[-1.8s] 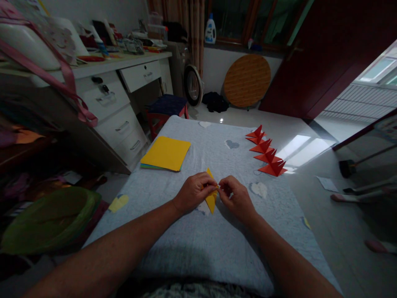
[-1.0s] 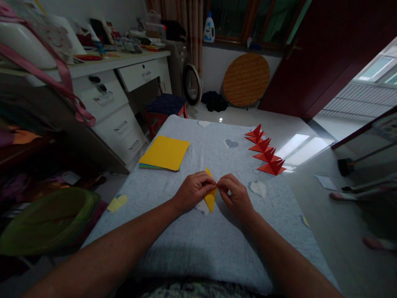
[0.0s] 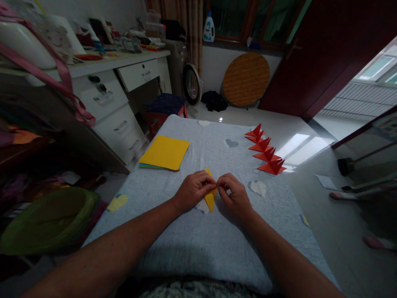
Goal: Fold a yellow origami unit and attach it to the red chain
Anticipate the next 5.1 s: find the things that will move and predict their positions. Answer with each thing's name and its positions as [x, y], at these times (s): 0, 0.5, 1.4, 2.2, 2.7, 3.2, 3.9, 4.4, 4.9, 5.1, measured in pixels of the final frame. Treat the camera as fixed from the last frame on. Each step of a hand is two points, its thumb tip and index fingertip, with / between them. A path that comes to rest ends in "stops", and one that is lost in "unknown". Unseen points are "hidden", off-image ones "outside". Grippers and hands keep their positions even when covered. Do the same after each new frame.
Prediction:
folded yellow origami unit: [210, 193] [211, 193] [210, 194] [210, 194] [210, 194] [210, 195] [211, 194] [213, 196] [215, 185] [214, 187]
left hand: [216, 186]/[216, 187] [216, 186]/[215, 188] [216, 186]/[215, 187] [216, 186]/[215, 187] [216, 186]/[216, 188] [215, 187]/[216, 190] [215, 187]/[212, 190] [216, 188]/[214, 190] [213, 183]/[212, 173] [212, 180]/[214, 177]
right hand: [221, 187]/[217, 190] [222, 187]/[220, 188] [220, 186]/[214, 185] [220, 185]/[215, 186] [220, 186]/[215, 187] [219, 187]/[214, 189] [223, 183]/[221, 186] [223, 183]/[221, 188] [234, 176]/[226, 178] [232, 178]/[226, 173]

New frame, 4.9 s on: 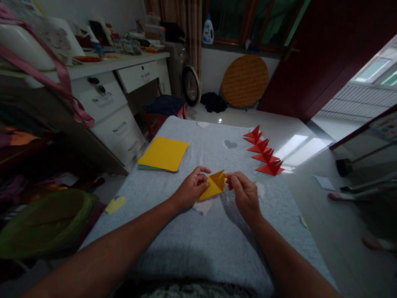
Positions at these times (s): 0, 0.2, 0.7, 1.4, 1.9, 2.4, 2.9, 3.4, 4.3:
folded yellow origami unit: [213, 186] [213, 188] [215, 198] [215, 193] [211, 199] [252, 177] [277, 180] [276, 181] [274, 181]
left hand: [211, 184]/[211, 174] [210, 182]/[212, 178] [213, 185]/[215, 183] [212, 184]/[212, 185] [211, 183]/[209, 185] [210, 183]/[210, 176] [210, 185]/[211, 180] stops
right hand: [232, 177]/[225, 179] [231, 179]/[224, 175] [219, 187]/[218, 190] [220, 185]/[220, 189] [213, 192]/[214, 192] [260, 176]/[256, 176] [285, 182]/[285, 185] [281, 183]/[282, 187] [277, 184]/[281, 185]

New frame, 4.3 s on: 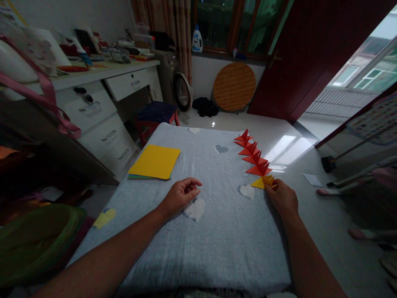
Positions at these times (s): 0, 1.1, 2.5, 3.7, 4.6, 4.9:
yellow paper sheet: [155, 161] [155, 161] [156, 160] [196, 181] [203, 193] [203, 194]
left hand: [200, 191]/[201, 187] [173, 171]/[167, 162] [166, 180]/[169, 172] [200, 197]/[203, 197] [194, 207]/[191, 209] [196, 199]/[194, 204]
right hand: [267, 185]/[271, 185] [214, 193]/[211, 194] [213, 193]/[211, 195] [211, 193]/[204, 189] [216, 204]/[219, 207] [222, 209]/[217, 206]

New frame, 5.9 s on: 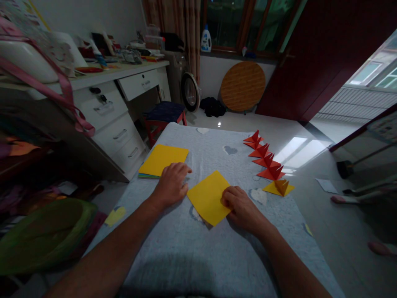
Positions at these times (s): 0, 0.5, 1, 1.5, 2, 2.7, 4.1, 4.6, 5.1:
left hand: [183, 184]/[190, 175] [177, 174]/[176, 173] [174, 171]/[176, 171] [170, 167]/[176, 162] [175, 179]/[178, 178] [175, 179]/[175, 181] [203, 202]/[211, 193] [204, 198]/[211, 195] [205, 196]/[209, 195]
right hand: [230, 208]/[225, 209] [230, 208]/[225, 208] [230, 208]/[223, 207] [231, 208]/[223, 208] [231, 208]/[223, 207] [229, 207]/[223, 207] [232, 207]/[230, 201] stops

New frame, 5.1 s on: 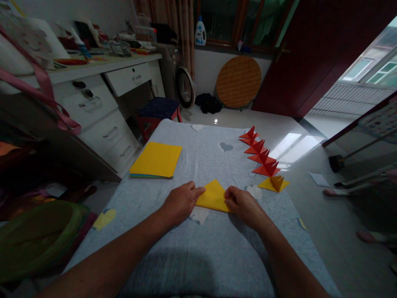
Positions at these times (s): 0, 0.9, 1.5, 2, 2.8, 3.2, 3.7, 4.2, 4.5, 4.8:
yellow paper sheet: [213, 197] [213, 197] [213, 196] [213, 196] [213, 196] [205, 188] [202, 185] [213, 191] [215, 196] [215, 197]
left hand: [200, 195]/[205, 193] [200, 195]/[205, 192] [199, 195]/[205, 192] [197, 194]/[201, 188] [196, 196]/[199, 195] [190, 190]/[193, 186] [189, 189]/[195, 188] [198, 189]/[200, 192] [198, 193]/[202, 192] [202, 192]/[200, 201]
right hand: [228, 201]/[226, 201] [228, 201]/[226, 201] [228, 200]/[225, 201] [228, 201]/[225, 201] [229, 201]/[228, 200] [216, 199]/[212, 198] [206, 209]/[203, 192] [226, 187]/[226, 177] [225, 186]/[223, 194] [224, 188]/[224, 197]

